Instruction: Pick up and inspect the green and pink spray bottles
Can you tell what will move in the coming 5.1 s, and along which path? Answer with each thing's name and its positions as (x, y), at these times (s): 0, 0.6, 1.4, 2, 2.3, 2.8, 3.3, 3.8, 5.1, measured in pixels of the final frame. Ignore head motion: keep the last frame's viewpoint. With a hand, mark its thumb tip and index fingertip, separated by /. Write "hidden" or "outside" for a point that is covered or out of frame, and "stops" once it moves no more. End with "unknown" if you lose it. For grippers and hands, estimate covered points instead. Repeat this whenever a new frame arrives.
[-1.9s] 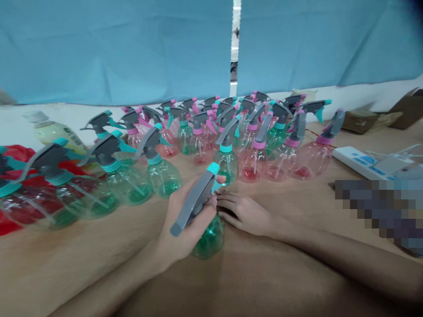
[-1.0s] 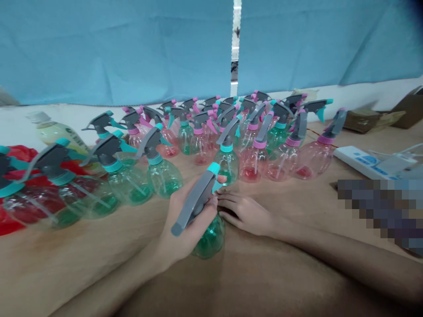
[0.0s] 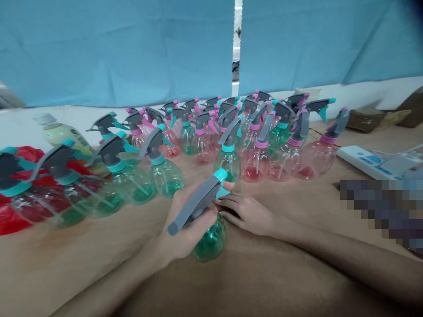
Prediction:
green spray bottle with grey and teal trigger: (207, 224) (207, 223) (207, 224) (206, 226) (206, 226) (206, 226) (206, 226) (206, 226) (194, 192)
left hand: (214, 209)/(231, 192) (213, 207)/(227, 189) (220, 219)/(231, 184) (223, 216)/(232, 183) (223, 214)/(233, 182) (225, 212)/(233, 182) (221, 210)/(233, 191) (218, 207)/(230, 202) (214, 180)/(204, 152)
right hand: (221, 215)/(213, 205) (222, 214)/(213, 205) (221, 214)/(212, 204) (221, 215)/(213, 206) (222, 215)/(213, 206) (222, 215)/(213, 207) (222, 214)/(213, 206) (222, 214)/(213, 205) (195, 216)/(200, 186)

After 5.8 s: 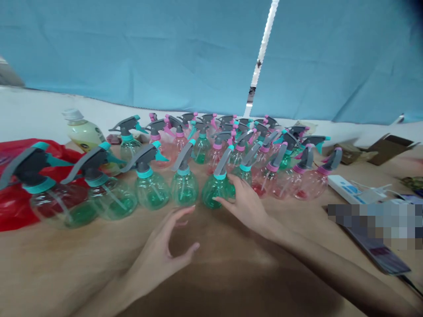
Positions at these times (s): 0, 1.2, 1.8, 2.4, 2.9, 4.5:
green spray bottle with grey and teal trigger: (219, 183) (217, 173) stops
green spray bottle with grey and teal trigger: (243, 173) (243, 173) (241, 174) (248, 188) (261, 214) hidden
left hand: (192, 242)/(193, 211) (199, 228)/(201, 224) (197, 225)/(198, 220) (206, 227)/(205, 224) (265, 212)/(255, 183) unknown
right hand: (217, 196)/(225, 176) (252, 190)/(255, 178) (236, 178)/(246, 166) (241, 194)/(251, 180) (255, 226)/(257, 203) (250, 238)/(240, 209)

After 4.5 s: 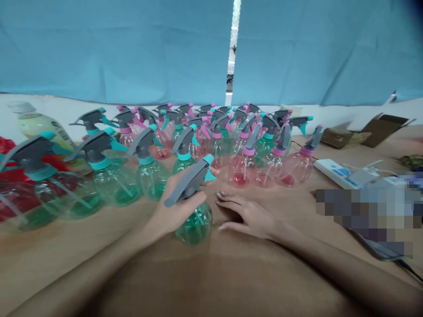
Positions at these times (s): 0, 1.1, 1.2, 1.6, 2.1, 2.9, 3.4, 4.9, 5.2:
right hand: (223, 232)/(216, 202) (224, 225)/(216, 201) (224, 226)/(216, 202) (224, 225)/(216, 202) (224, 226)/(216, 202) (224, 223)/(216, 203) stops

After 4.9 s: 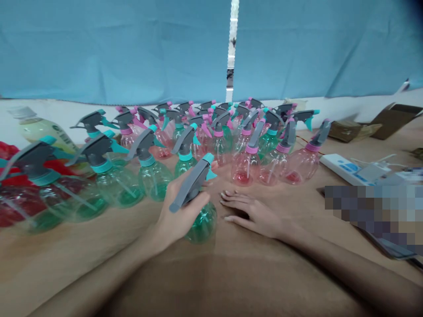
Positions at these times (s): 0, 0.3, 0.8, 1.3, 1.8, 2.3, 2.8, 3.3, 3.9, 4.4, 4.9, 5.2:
left hand: (204, 192)/(208, 186) (206, 192)/(211, 182) (206, 193)/(215, 172) unknown

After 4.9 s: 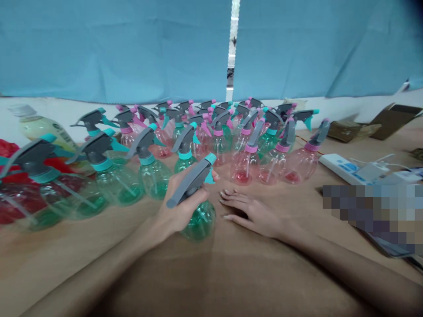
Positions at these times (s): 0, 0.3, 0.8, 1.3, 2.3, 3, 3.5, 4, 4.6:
left hand: (207, 189)/(212, 182) (206, 189)/(211, 185) (210, 189)/(218, 170) (210, 188)/(217, 174) (209, 189)/(215, 180) (207, 193)/(218, 181) (209, 193)/(217, 187) (210, 191)/(212, 188) (211, 191)/(211, 188)

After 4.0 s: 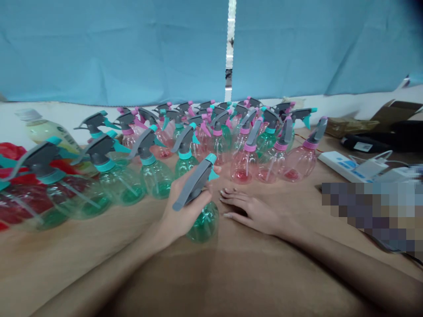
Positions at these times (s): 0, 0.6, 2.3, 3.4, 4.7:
green spray bottle with grey and teal trigger: (200, 205) (201, 205) (201, 207) (230, 190) (217, 163)
left hand: (210, 189)/(211, 186) (210, 190)/(210, 186) (207, 191)/(212, 188) (233, 170)/(235, 166) (214, 217)/(220, 210)

